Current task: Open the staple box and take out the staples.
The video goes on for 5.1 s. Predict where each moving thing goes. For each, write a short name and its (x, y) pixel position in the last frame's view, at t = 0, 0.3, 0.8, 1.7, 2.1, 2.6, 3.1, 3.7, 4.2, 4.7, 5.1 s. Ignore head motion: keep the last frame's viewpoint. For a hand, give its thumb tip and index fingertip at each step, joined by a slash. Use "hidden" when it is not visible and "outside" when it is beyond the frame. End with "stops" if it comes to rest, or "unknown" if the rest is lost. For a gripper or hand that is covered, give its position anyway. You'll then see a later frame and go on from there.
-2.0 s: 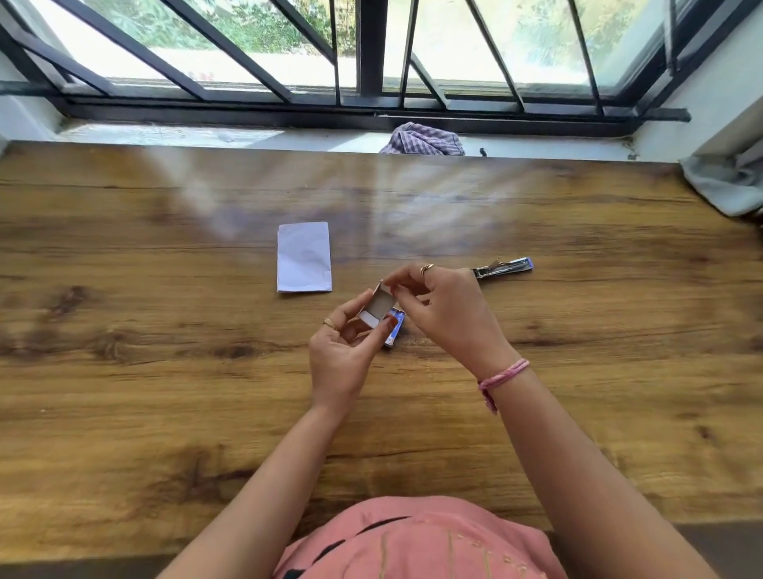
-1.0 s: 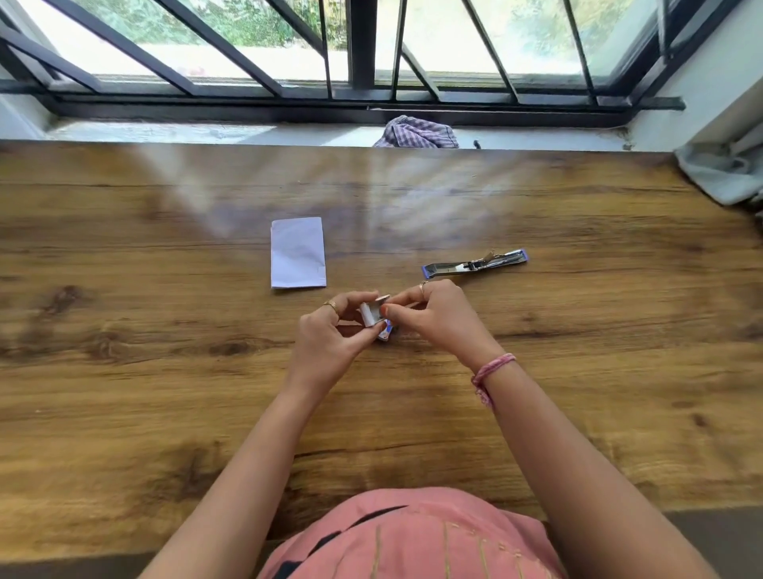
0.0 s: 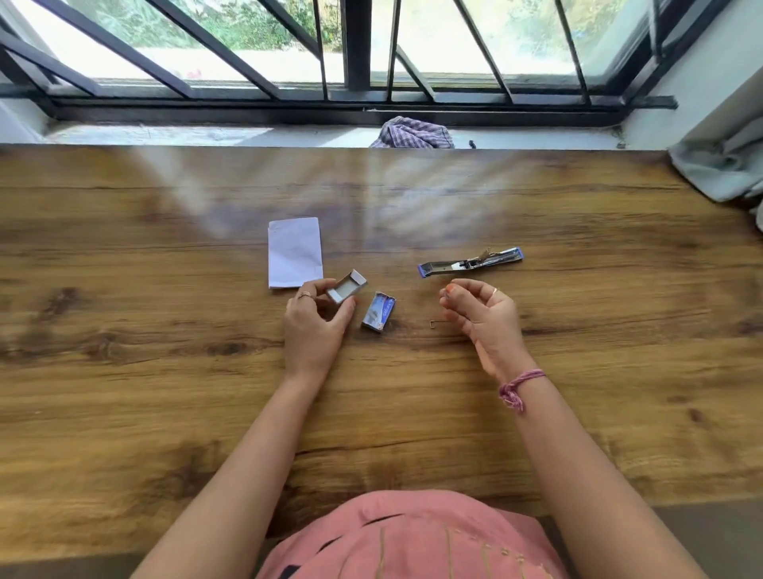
white inner tray of staple box: (347, 286) (353, 294) (357, 297) (371, 306) (374, 304) (355, 303) (360, 325) (356, 335) (355, 336) (362, 339) (364, 333)
blue staple box sleeve: (378, 312) (378, 312) (378, 312) (378, 312) (378, 312) (394, 333) (399, 328) (393, 331) stops
left hand: (351, 299)/(337, 285) (357, 307)/(339, 295) (356, 312)/(344, 294) (373, 319)/(362, 300) (372, 318)/(361, 300) (352, 322)/(346, 300) (353, 343)/(353, 320) (346, 354)/(349, 330) (348, 355)/(351, 332) (375, 349)/(374, 326) (380, 348)/(372, 311)
right hand: (449, 290)/(451, 285) (468, 312)/(467, 308) (459, 324)/(455, 313) (382, 299)/(385, 292) (403, 303)/(394, 294) (401, 335)/(389, 311) (397, 339)/(401, 316) (398, 338)/(396, 315) (398, 344)/(397, 320) (396, 345)/(389, 318) (391, 344)/(387, 318)

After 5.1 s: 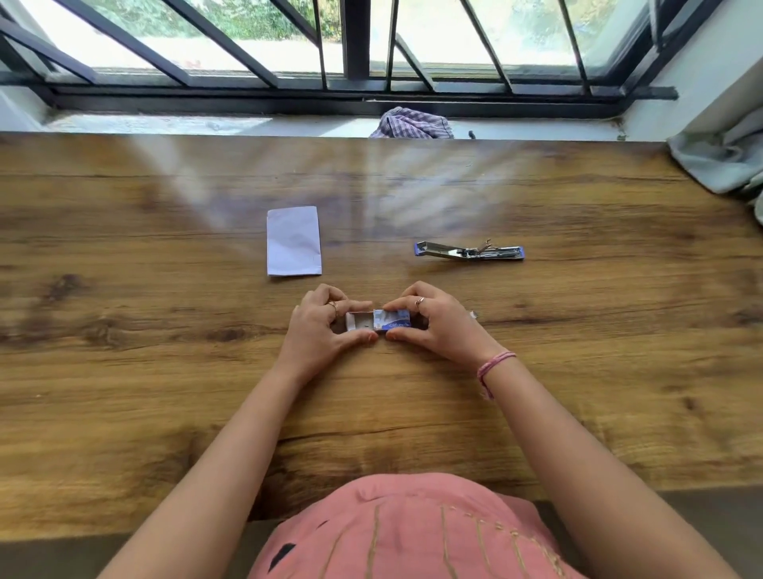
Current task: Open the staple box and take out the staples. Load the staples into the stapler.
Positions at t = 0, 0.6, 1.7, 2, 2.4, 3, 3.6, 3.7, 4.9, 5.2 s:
blue staple box sleeve: (392, 320) (386, 317) (380, 313) (379, 312) (366, 237) (372, 207) stops
small strip of staples: (473, 315) (473, 315) (473, 315) (473, 315) (473, 315) (473, 315) (472, 314) (472, 311) (532, 268) (536, 268)
metal stapler with blue ends: (469, 252) (469, 252) (469, 252) (469, 252) (469, 252) (469, 252) (469, 252) (471, 253) (483, 251) (503, 252)
left hand: (377, 336)/(370, 299) (350, 315)/(349, 309) (366, 333)/(361, 298) (370, 326)/(369, 299) (356, 251)/(351, 235) (375, 226)/(352, 198) (456, 268)/(418, 231) (460, 261)/(424, 231) (456, 204)/(474, 202) (494, 210)/(507, 210)
right hand: (389, 332)/(384, 306) (382, 330)/(379, 304) (396, 332)/(404, 289) (396, 325)/(403, 286) (399, 318)/(397, 310) (399, 311)/(397, 305) (469, 319)/(478, 303) (472, 315)/(477, 305) (533, 276)/(529, 258) (541, 276)/(529, 258)

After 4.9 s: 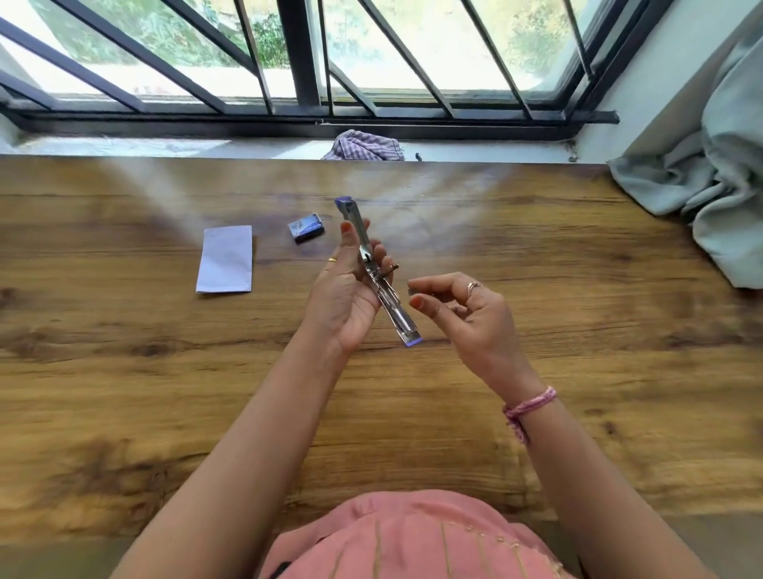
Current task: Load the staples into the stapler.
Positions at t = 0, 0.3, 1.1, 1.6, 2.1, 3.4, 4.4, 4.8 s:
small strip of staples: (412, 290) (410, 291) (400, 283) (394, 283) (391, 282) (394, 288) (398, 303) (402, 303)
metal stapler with blue ends: (376, 272) (387, 273) (385, 267) (379, 259) (377, 257) (380, 256) (379, 256) (388, 266)
left hand: (353, 226)/(374, 225) (380, 233)/(400, 233) (381, 224)/(398, 227) (370, 220)/(387, 215) (368, 221)/(383, 214) (365, 218)/(384, 210) (366, 221)/(382, 213) (380, 230)/(401, 227)
right hand: (413, 297)/(412, 280) (413, 298)/(407, 280) (402, 290)/(398, 280) (395, 288)/(395, 280) (392, 280)/(393, 276) (417, 282)/(400, 269) (403, 310)/(392, 296) (402, 311)/(398, 297)

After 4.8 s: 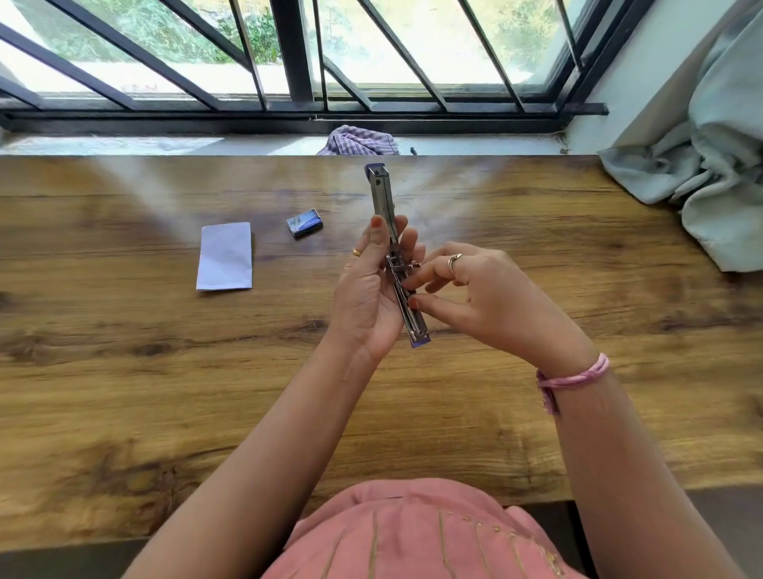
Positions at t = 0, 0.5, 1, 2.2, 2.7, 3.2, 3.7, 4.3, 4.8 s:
small strip of staples: (409, 293) (415, 275) (416, 283) (418, 266) (410, 279) (406, 283) (405, 288) (409, 288) (408, 295)
left hand: (385, 222)/(406, 218) (380, 224)/(395, 218) (382, 225)/(397, 218) (376, 227)/(392, 222) (372, 218)/(384, 214) (377, 222)/(383, 215) (376, 227)/(382, 220) (377, 220)/(390, 216) (379, 223)/(394, 218)
right hand: (409, 301)/(404, 288) (417, 278)/(412, 273) (421, 288)/(418, 276) (417, 271)/(418, 264) (411, 284)/(412, 274) (408, 284)/(410, 273) (407, 290)/(405, 278) (432, 288)/(415, 277) (431, 298)/(409, 291)

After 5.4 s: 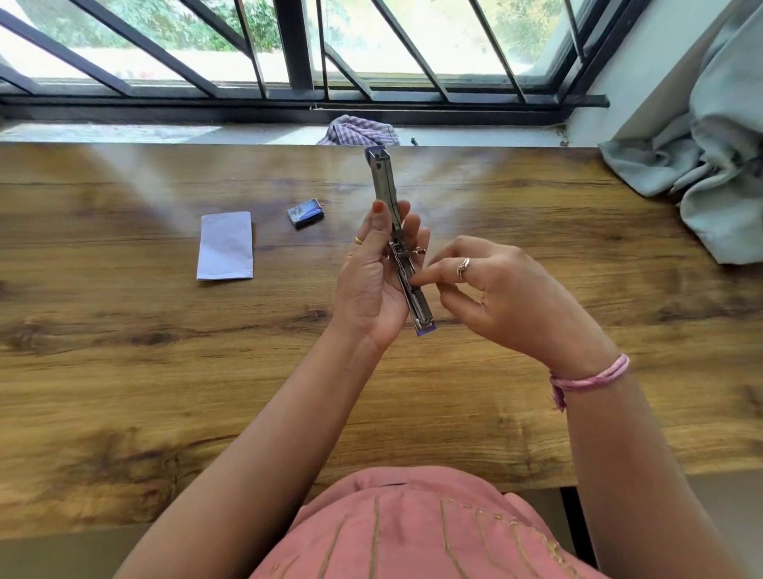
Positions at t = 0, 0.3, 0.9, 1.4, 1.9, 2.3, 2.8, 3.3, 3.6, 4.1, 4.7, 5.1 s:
metal stapler with blue ends: (397, 242) (397, 238) (405, 235) (406, 228) (399, 222) (394, 220) (396, 221) (398, 220) (396, 222) (386, 218) (399, 251) (440, 282)
left hand: (387, 209)/(402, 203) (386, 204)/(404, 195) (401, 211)/(419, 193) (403, 203)/(422, 185) (390, 195)/(412, 179) (383, 189)/(403, 176) (386, 192)/(407, 181) (387, 191)/(409, 179) (387, 194)/(409, 183) (372, 188)/(388, 173) (381, 237)/(379, 220) (437, 290)/(434, 272)
right hand: (438, 287)/(410, 279) (452, 272)/(431, 269) (429, 249)/(417, 254) (426, 251)/(415, 254) (418, 250)/(412, 251) (406, 262)/(407, 257) (409, 270)/(409, 259) (416, 251)/(408, 254) (411, 268)/(409, 259) (427, 259)/(406, 257) (447, 276)/(449, 251) (452, 272)/(450, 251)

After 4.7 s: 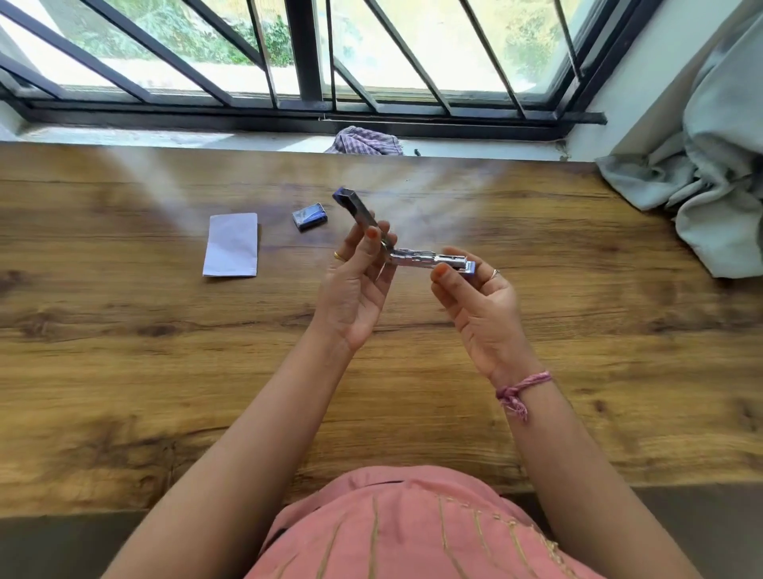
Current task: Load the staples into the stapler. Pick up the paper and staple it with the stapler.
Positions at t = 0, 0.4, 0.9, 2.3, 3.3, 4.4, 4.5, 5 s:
metal stapler with blue ends: (396, 251) (434, 282) (465, 282) (394, 305) (380, 305) (387, 319) (388, 318) (382, 321)
folded white paper: (231, 245) (231, 245) (231, 245) (233, 252) (325, 285) (369, 258) (370, 258) (379, 264)
left hand: (379, 236)/(377, 220) (431, 290)/(430, 273) (459, 309)/(453, 291) (246, 253)/(203, 244) (316, 305)/(309, 267) (368, 294)/(377, 253) (369, 294)/(377, 251) (373, 304)/(385, 258)
right hand: (440, 275)/(444, 252) (446, 272)/(445, 252) (439, 276)/(437, 281) (385, 280)/(382, 280) (340, 294)/(361, 291) (402, 271)/(357, 300) (400, 270)/(360, 296) (386, 279)/(359, 299)

